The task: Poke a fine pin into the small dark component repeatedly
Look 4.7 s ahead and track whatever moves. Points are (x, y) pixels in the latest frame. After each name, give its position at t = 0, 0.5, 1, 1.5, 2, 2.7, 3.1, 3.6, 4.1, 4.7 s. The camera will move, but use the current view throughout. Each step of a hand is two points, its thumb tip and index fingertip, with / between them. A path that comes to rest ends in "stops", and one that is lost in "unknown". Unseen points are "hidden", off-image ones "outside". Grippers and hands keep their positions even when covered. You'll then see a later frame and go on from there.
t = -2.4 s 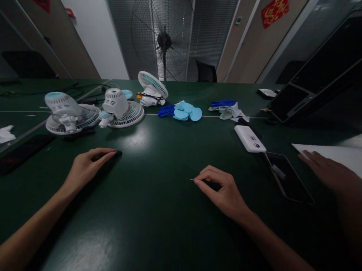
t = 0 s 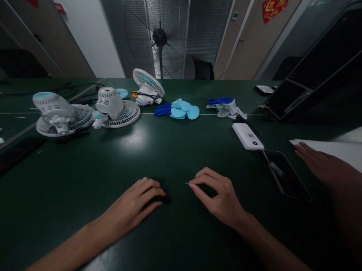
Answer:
fine metal pin: (187, 183) (185, 183) (186, 182) (185, 182) (184, 183) (184, 184) (184, 187) (182, 188) (184, 185) (176, 185)
small dark component with green circuit board: (165, 199) (110, 157) (110, 157) (112, 156) (111, 156) (168, 183) (175, 185) stops
left hand: (156, 201)/(166, 197) (108, 161)/(109, 153) (103, 165)/(103, 163) (115, 158)/(112, 154) (112, 157)/(111, 153) (167, 184)/(171, 186) (176, 189)/(180, 183) (174, 190)/(180, 177) (174, 192)/(180, 177) (175, 193)/(181, 178)
right hand: (194, 185)/(190, 187) (192, 186)/(189, 186) (192, 186)/(189, 187) (191, 185)/(188, 187) (191, 185)/(187, 187) (190, 186)/(187, 188) (190, 189)/(187, 191) (190, 190)/(187, 191) (191, 187)/(187, 188) (183, 187)/(178, 186)

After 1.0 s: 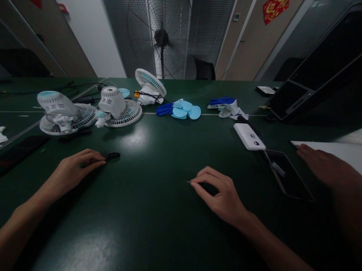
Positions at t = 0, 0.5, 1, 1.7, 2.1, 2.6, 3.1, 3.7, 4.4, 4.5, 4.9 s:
fine metal pin: (189, 181) (188, 181) (187, 182) (187, 183) (187, 186) (185, 187) (187, 184) (179, 184) (189, 179) stops
small dark component with green circuit board: (113, 156) (116, 155) (115, 154) (171, 181) (178, 184) (178, 185) (178, 185) (176, 185) (121, 154) (117, 153) (113, 156)
left hand: (107, 163)/(106, 162) (119, 157)/(116, 153) (116, 155)/(114, 151) (170, 183)/(174, 184) (179, 188)/(183, 182) (177, 189)/(183, 176) (177, 190)/(183, 176) (178, 192)/(183, 177) (120, 158)/(124, 153) (116, 158)/(119, 151) (104, 165)/(104, 161)
right hand: (195, 185)/(192, 186) (194, 184)/(191, 186) (194, 184)/(190, 186) (193, 185)/(190, 187) (193, 188)/(190, 189) (192, 189)/(189, 190) (194, 186)/(190, 187) (186, 186)/(181, 185) (195, 181)/(191, 182) stops

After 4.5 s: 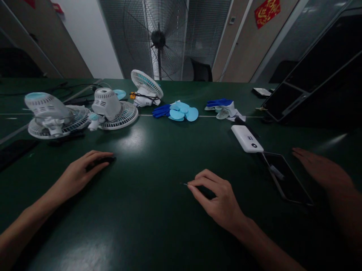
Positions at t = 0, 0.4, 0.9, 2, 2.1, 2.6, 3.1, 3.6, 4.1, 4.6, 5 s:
fine metal pin: (185, 184) (185, 185) (186, 185) (186, 186) (185, 186) (184, 186) (185, 186) (185, 187) (183, 198) (182, 198) (182, 192)
small dark component with green circuit board: (111, 157) (107, 161) (107, 161) (107, 161) (109, 160) (109, 159) (109, 159) (115, 162) (173, 196) stops
left hand: (109, 163)/(113, 155) (96, 171)/(97, 166) (91, 165)/(92, 159) (101, 159)/(99, 153) (106, 160)/(104, 154) (109, 160)/(106, 156) (108, 160)/(104, 157) (115, 162)/(115, 160) (174, 202)/(179, 192) (174, 202)/(177, 197) (174, 202)/(178, 197)
right hand: (192, 186)/(189, 187) (193, 187)/(189, 188) (193, 187)/(188, 188) (192, 188)/(189, 190) (192, 188)/(189, 190) (192, 188)/(188, 189) (192, 188)/(188, 190) (191, 188)/(187, 190) (192, 200)/(187, 200) (189, 199)/(184, 200) (189, 195)/(184, 194)

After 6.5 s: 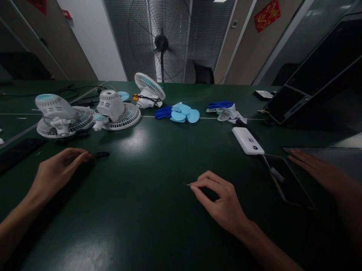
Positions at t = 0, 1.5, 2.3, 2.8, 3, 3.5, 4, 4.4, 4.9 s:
fine metal pin: (188, 184) (187, 185) (187, 185) (186, 186) (186, 186) (185, 190) (183, 198) (180, 198) (185, 190)
small dark component with green circuit board: (102, 155) (104, 155) (103, 154) (103, 154) (104, 154) (151, 182) (173, 198) (173, 198) (173, 203)
left hand: (88, 158)/(86, 154) (102, 157)/(100, 151) (101, 155)/(99, 151) (102, 155)/(98, 152) (102, 155)/(98, 151) (150, 185)/(151, 180) (172, 203)/(176, 195) (174, 204)/(177, 198) (168, 207)/(177, 201)
right hand: (195, 188)/(190, 188) (194, 189)/(190, 190) (194, 189)/(189, 190) (193, 189)/(189, 190) (193, 189)/(188, 189) (192, 192)/(188, 193) (190, 202)/(186, 203) (186, 199)/(182, 201) (192, 193)/(187, 194)

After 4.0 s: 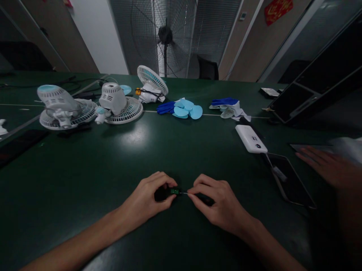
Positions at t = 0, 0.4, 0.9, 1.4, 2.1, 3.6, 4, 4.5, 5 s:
fine metal pin: (184, 193) (182, 192) (187, 185) (186, 186) stops
small dark component with green circuit board: (175, 192) (175, 193) (174, 197) (107, 151) (102, 151) (106, 150) (106, 149) (107, 149) (148, 172)
left hand: (173, 197)/(178, 189) (176, 198)/(179, 192) (169, 201)/(178, 195) (108, 154)/(110, 149) (91, 158)/(89, 154) (102, 154)/(103, 149) (103, 158)/(105, 151) (106, 149)/(104, 149) (146, 175)/(147, 172)
right hand: (192, 196)/(188, 197) (188, 194)/(184, 195) (194, 188)/(189, 189) (193, 189)/(188, 190) stops

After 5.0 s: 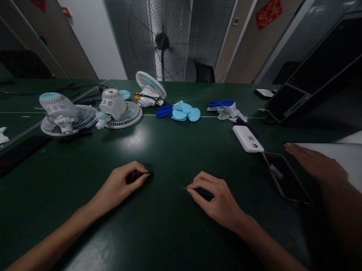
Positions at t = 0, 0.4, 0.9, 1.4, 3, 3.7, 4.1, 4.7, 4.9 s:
small dark component with green circuit board: (149, 174) (176, 194) (176, 195) (173, 194) (99, 153) stops
left hand: (147, 177)/(148, 175) (174, 199)/(177, 195) stops
right hand: (191, 191)/(187, 192) (190, 195)/(187, 196) (186, 195)/(182, 197) (189, 195)/(185, 196) stops

